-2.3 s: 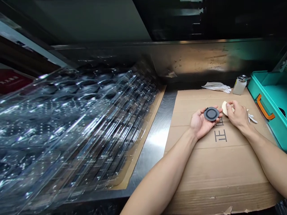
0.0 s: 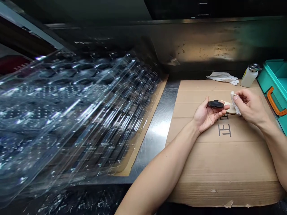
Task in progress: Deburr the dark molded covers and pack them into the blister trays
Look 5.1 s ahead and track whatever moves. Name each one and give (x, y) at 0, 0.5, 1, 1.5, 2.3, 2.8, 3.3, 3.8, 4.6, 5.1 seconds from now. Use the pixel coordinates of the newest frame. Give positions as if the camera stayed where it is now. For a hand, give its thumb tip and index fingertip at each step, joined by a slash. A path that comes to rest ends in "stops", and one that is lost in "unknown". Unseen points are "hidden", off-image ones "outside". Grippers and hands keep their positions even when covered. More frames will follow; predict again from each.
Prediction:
dark round molded cover: (216, 105) (223, 113) (225, 114) (222, 113) (226, 116) (226, 116) (215, 108) (215, 109) (213, 107) (219, 113)
cream half-round sponge: (230, 108) (230, 108) (230, 108) (230, 108) (230, 108) (230, 108) (223, 105) (218, 106) (237, 101) (236, 101)
small white cloth glove: (236, 103) (232, 109) (232, 110) (234, 111) (233, 111) (235, 112) hidden hidden (250, 123) (220, 103)
left hand: (208, 97)/(225, 102) (221, 99)/(231, 112) (224, 100)/(232, 114) (217, 101)/(229, 112) (226, 100)/(233, 116) (225, 102)/(232, 116) (209, 99)/(224, 109) (210, 98)/(223, 107) (205, 98)/(218, 105) (216, 101)/(224, 104)
right hand: (233, 97)/(232, 97) (227, 107)/(227, 109) (229, 108)/(228, 110) (230, 107)/(229, 108) (229, 108)/(228, 111) (229, 110)/(227, 113) (226, 109)/(224, 105) (225, 111)/(218, 109) (236, 109)/(240, 102) (224, 105)/(223, 106)

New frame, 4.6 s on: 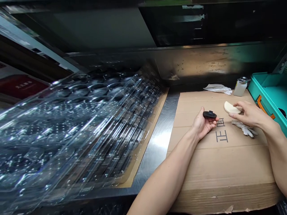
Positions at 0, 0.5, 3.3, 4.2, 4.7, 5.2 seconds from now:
dark round molded cover: (209, 115) (216, 120) (197, 156) stops
dark round molded cover: hidden hidden (270, 96) (208, 113) (209, 112) (207, 115)
cream half-round sponge: (231, 108) (231, 108) (231, 108) (212, 108) (222, 107) (211, 113)
small white cloth glove: (244, 128) (215, 111) hidden (253, 113) stops
left hand: (202, 107)/(214, 113) (212, 109)/(219, 111) (275, 98)/(266, 99) (207, 105)/(213, 106) (206, 105)/(213, 106) (207, 105)/(216, 108)
right hand: (231, 116)/(234, 109) (219, 112)/(218, 114) unknown

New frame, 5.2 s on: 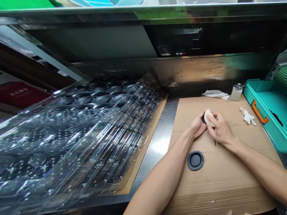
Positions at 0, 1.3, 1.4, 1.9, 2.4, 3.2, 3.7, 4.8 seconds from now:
dark round molded cover: (204, 118) (204, 113) (203, 112) (202, 115) (211, 123) stops
cream half-round sponge: (209, 117) (223, 113) (223, 114) (223, 119) stops
small white cloth glove: (248, 116) (248, 116) (248, 116) (241, 110) (217, 119) (217, 118) (218, 119) (215, 117)
left hand: (204, 109)/(213, 112) (200, 108)/(207, 105) (199, 107)/(208, 106) (197, 110)/(210, 111) (208, 107)/(216, 126) (211, 108)/(217, 127) stops
right hand: (210, 121)/(206, 112) (223, 112)/(222, 110) (222, 113)/(221, 111) (241, 111)/(242, 112) (213, 117)/(212, 118) (214, 117)/(215, 118) stops

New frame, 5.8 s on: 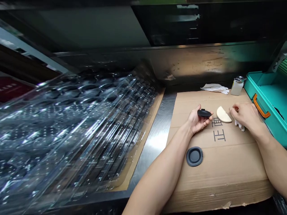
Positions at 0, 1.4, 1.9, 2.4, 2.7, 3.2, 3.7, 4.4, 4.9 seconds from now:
dark round molded cover: (204, 113) (204, 113) (204, 116) (206, 114) (203, 110) (205, 112) (200, 114) (179, 134) (183, 133)
cream half-round sponge: (223, 115) (208, 115) (209, 111) (211, 109) (213, 114) (215, 107) (219, 110) stops
small white cloth glove: (239, 122) (244, 119) stops
left hand: (200, 106)/(212, 112) (202, 105)/(210, 106) (202, 106)/(210, 108) (204, 106)/(212, 107) (198, 104)/(205, 103) (202, 105)/(208, 106) (201, 109)/(202, 108) (183, 124)/(187, 126) (185, 127)/(188, 125)
right hand: (229, 108)/(231, 110) (211, 120)/(206, 117) (210, 117)/(208, 112) (209, 116)/(207, 111) (211, 120)/(210, 116) (214, 115)/(212, 111) (217, 115)/(217, 113) (218, 114)/(218, 110) (218, 114)/(218, 109)

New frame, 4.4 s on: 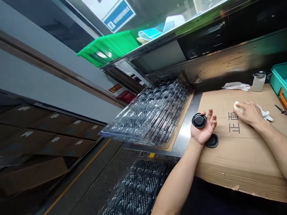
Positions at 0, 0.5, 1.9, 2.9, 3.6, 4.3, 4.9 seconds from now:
dark round molded cover: (199, 121) (202, 120) (208, 145) stops
dark round molded cover: hidden hidden outside (230, 134) (226, 107) (222, 106) (220, 105)
cream half-round sponge: (237, 106) (237, 106) hidden (236, 107) (233, 101) (234, 100) (234, 105)
left hand: (203, 114)/(205, 115) (204, 116)/(206, 115) outside (231, 142)/(233, 132) (221, 101)/(229, 101) (218, 99)/(226, 99) (216, 98)/(225, 97)

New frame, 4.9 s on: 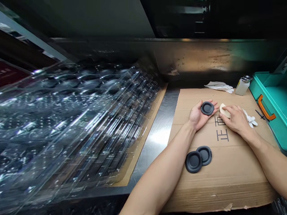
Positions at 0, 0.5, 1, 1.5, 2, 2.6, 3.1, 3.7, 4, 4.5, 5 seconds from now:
dark round molded cover: (207, 108) (210, 110) (214, 110) (214, 110) (212, 109) (213, 110) (213, 110) (214, 111) (212, 110) (211, 109) (209, 110)
cream half-round sponge: (224, 110) (226, 123) (226, 123) (226, 123) (226, 123) (226, 123) (226, 123) (226, 123) (226, 123) (224, 120) (216, 106)
small white cloth glove: (251, 120) (245, 114) (251, 79) (251, 78) (215, 109) (214, 112) (216, 111) (214, 111) (227, 105) (248, 118) (248, 118)
left hand: (203, 99)/(213, 100) (207, 102)/(215, 102) (211, 102)/(218, 104) (211, 101)/(218, 103) (209, 99)/(216, 101) (209, 101)/(216, 103) (211, 101)/(217, 103) (211, 102)/(218, 103) (208, 102)/(216, 103) (206, 101)/(214, 101) (206, 104)/(216, 103)
right hand: (222, 114)/(222, 110) (242, 112)/(243, 111) (252, 80)/(249, 80) (253, 79)/(250, 80) (221, 109)/(218, 108) (217, 115)/(213, 113) (218, 114)/(214, 114) (214, 115)/(211, 115) (229, 108)/(227, 108) (220, 122)/(227, 119) (212, 117)/(211, 110)

